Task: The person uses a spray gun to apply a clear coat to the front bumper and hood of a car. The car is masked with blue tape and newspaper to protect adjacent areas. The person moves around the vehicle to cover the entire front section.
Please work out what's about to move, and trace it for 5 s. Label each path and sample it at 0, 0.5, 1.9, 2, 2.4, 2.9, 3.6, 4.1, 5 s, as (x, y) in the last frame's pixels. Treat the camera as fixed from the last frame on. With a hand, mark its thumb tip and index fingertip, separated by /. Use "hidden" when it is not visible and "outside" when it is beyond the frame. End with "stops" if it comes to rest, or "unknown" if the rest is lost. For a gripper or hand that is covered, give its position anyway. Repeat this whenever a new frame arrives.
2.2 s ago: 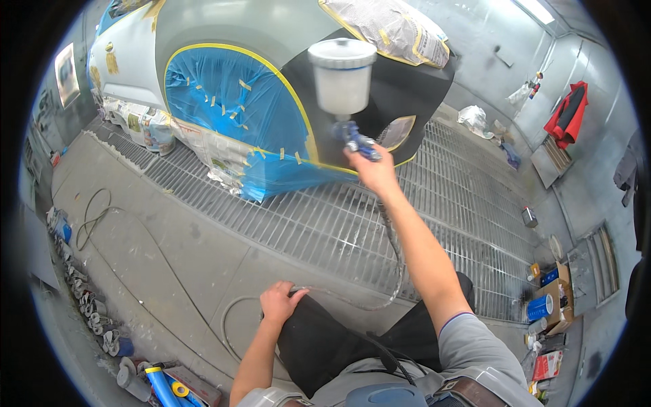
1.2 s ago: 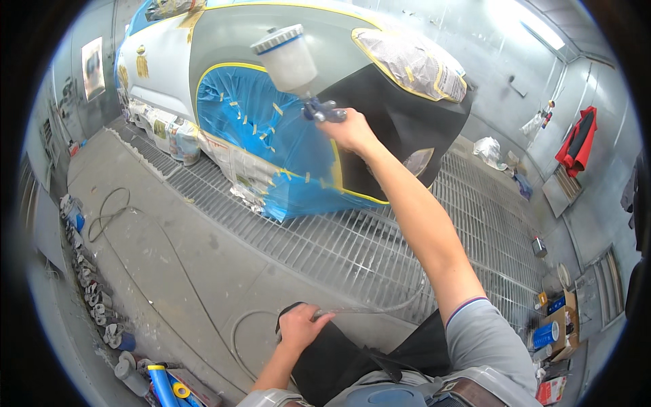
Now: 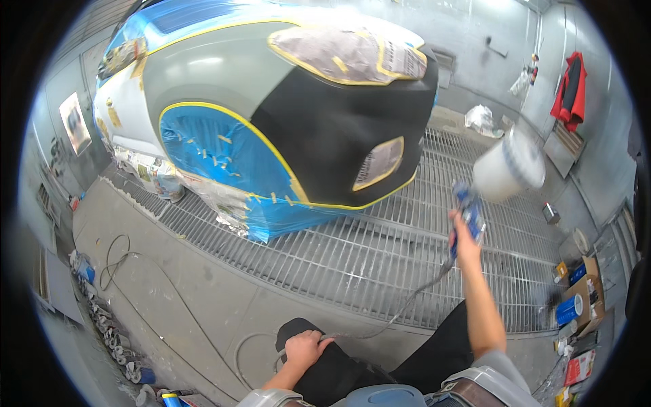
blue spray gun with white cup: (470, 197) (497, 229) (552, 56) (543, 56) (503, 39) (461, 32) (436, 40) (428, 41) (412, 39)
long gray air hose: (400, 310) (476, 315) (534, 93) (528, 93) (502, 79) (469, 66) (462, 70) (459, 69) (443, 62)
left hand: (333, 341)/(318, 342) (390, 334)/(372, 341) (515, 149)/(511, 156) (508, 144)/(505, 150) (500, 130)/(498, 135) (480, 109)/(479, 115) (496, 100)/(495, 101) (487, 94)/(488, 98) (472, 86)/(472, 89)
right hand: (455, 215)/(452, 214) (492, 243)/(491, 251) (553, 59)/(551, 62) (545, 59)/(543, 62) (506, 44)/(505, 44) (465, 35)/(465, 37) (441, 43)/(439, 44) (434, 46)/(433, 48) (417, 43)/(417, 46)

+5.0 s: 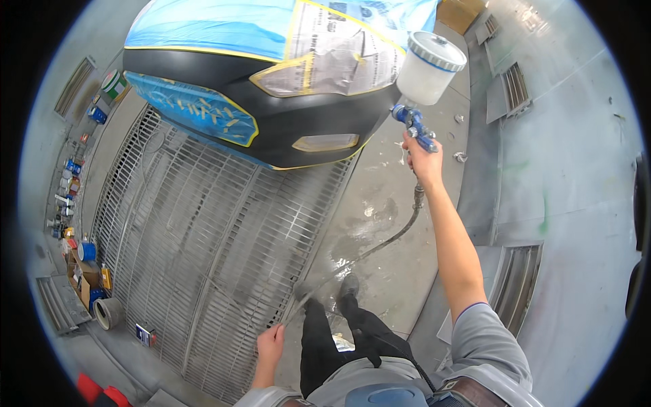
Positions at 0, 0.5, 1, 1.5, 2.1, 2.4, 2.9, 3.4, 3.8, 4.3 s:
blue spray gun with white cup: (412, 113) (406, 132) (287, 164) (402, 164) (295, 182) (277, 188) (370, 184) (290, 189) (287, 181) (349, 190)
long gray air hose: (361, 257) (361, 245) (328, 239) (358, 258) (313, 258) (309, 256) (318, 251) (303, 260) (308, 260) (314, 261)
left hand: (281, 329)/(279, 326) (291, 297)/(287, 298) (288, 280)/(284, 284) (303, 270)/(299, 272) (290, 287)/(287, 289) (290, 289)/(288, 291) (288, 282)/(286, 284) (289, 289)/(286, 291) stops
right hand: (402, 135)/(403, 145) (401, 148)/(402, 156) (292, 183)/(294, 178) (393, 176)/(393, 178) (293, 194)/(296, 186) (279, 199)/(282, 189) (359, 191)/(356, 195) (287, 198)/(290, 190) (285, 194)/(288, 194) (340, 201)/(340, 204)

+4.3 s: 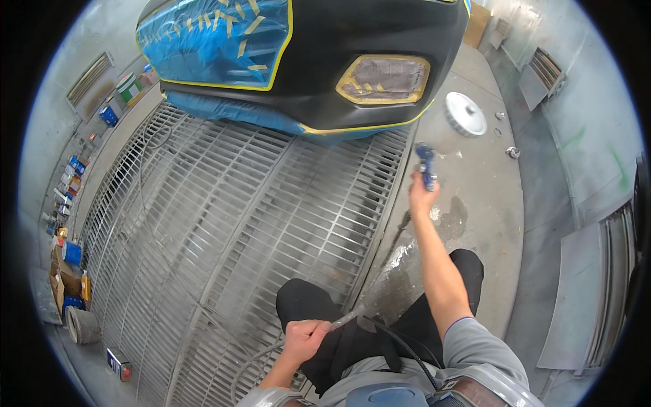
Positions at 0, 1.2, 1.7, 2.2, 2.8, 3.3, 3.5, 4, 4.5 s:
blue spray gun with white cup: (429, 149) (461, 161) (493, 120) (505, 89) (520, 73) (526, 13) (522, 9) (515, 40) (522, 25)
long gray air hose: (381, 270) (463, 230) (502, 199) (529, 194) (536, 183) (551, 160) (549, 154) (540, 159) (543, 142)
left hand: (328, 323)/(328, 325) (440, 265)/(430, 266) (486, 246)/(477, 246) (508, 251)/(502, 251) (506, 244)/(501, 242) (512, 242)/(507, 241) (513, 237)/(509, 236) (518, 230)/(514, 229) (514, 224)/(510, 223)
right hand: (417, 170)/(415, 175) (458, 172)/(456, 176) (492, 132)/(490, 135) (507, 107)/(504, 108) (518, 83)/(517, 88) (526, 23)/(521, 25) (521, 16)/(515, 18) (512, 44)/(510, 48) (519, 30)/(518, 37)

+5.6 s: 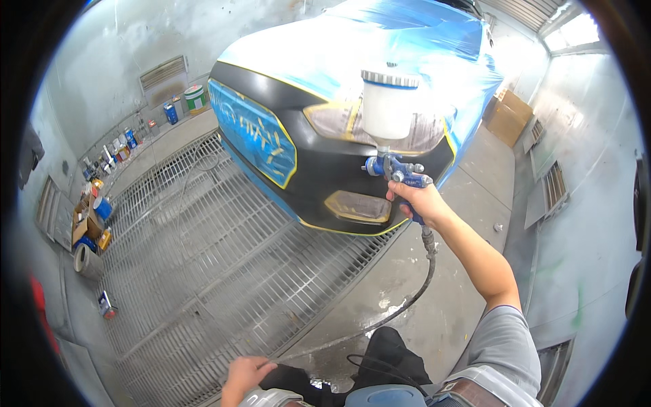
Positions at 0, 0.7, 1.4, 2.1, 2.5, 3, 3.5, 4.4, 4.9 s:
blue spray gun with white cup: (387, 161) (419, 294) (507, 334) (514, 345) (495, 343) (428, 370) (420, 402) (552, 308) (542, 276)
long gray air hose: (381, 323) (254, 379) (311, 398) outside outside outside outside (404, 390) (430, 359)
left hand: (275, 367)/(268, 363) (175, 388)/(173, 390) (219, 398)/(212, 397) outside outside (187, 406)/(183, 405) (172, 395)/(170, 393) outside outside
right hand: (390, 185)/(390, 184) (396, 313)/(389, 318) (484, 357)/(475, 357) (494, 372)/(487, 366) (470, 371)/(465, 365) (392, 398)/(389, 391) outside (542, 324)/(535, 316) (535, 293)/(528, 290)

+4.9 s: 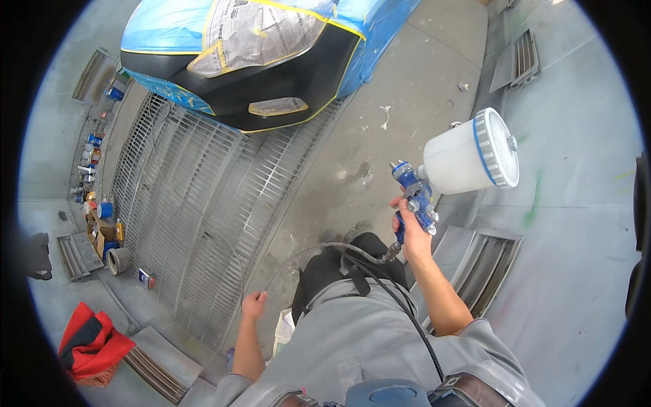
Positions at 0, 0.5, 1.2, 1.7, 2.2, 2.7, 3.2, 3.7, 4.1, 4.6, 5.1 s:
blue spray gun with white cup: (417, 181) (431, 114) (363, 138) (361, 138) (367, 132) (369, 130) (358, 139) (374, 122) (360, 112) (397, 88) (380, 78)
long gray air hose: (325, 244) (360, 191) (350, 190) (352, 194) (354, 188) (352, 186) (351, 189) (359, 184) (358, 177) (371, 170) (365, 162)
left hand: (266, 294)/(262, 298) (301, 260)/(294, 261) (313, 218)/(312, 228) (317, 215)/(316, 223) (317, 211)/(316, 219) (315, 211)/(314, 221) (316, 210)/(315, 219) (317, 206)/(316, 214) (318, 203)/(317, 212) (316, 204)/(316, 212) (316, 209)/(318, 217)
right hand: (401, 201)/(398, 194) (425, 129)/(422, 133) (361, 147)/(360, 150) (360, 146)/(360, 148) (365, 142)/(364, 144) (365, 139)/(366, 142) (357, 148)/(357, 149) (372, 132)/(372, 136) (360, 126)/(360, 126) (391, 98)/(391, 99) (379, 91)/(379, 92)

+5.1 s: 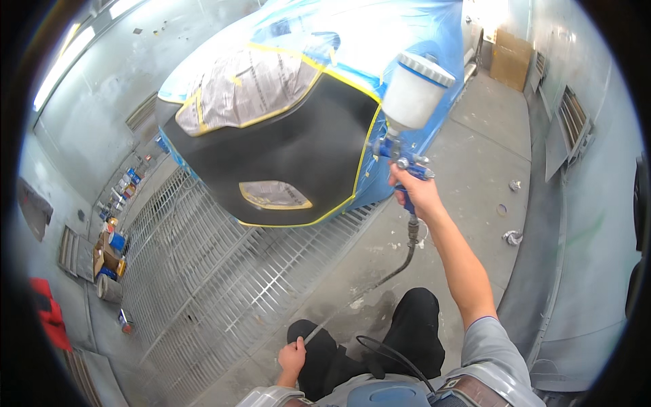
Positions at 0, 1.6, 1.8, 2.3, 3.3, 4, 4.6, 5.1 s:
blue spray gun with white cup: (394, 144) (163, 139) (126, 143) (208, 140) (227, 228) (230, 267) (266, 276) (210, 267)
long gray air hose: (371, 288) (152, 295) (132, 283) (167, 303) (170, 311) (189, 314) (205, 318) (182, 305)
left hand: (300, 339)/(301, 349) (149, 357)/(158, 376) (143, 353)/(152, 373) (152, 353)/(159, 371) (143, 340)/(142, 343) (155, 337)/(153, 339) (167, 345)/(166, 344) (162, 336)/(161, 335)
right hand: (392, 166)/(393, 169) (154, 157)/(166, 150) (119, 159)/(130, 149) (195, 168)/(207, 165) (215, 245)/(218, 255) (222, 272)/(228, 266) (255, 282)/(259, 281) (205, 266)/(209, 261)

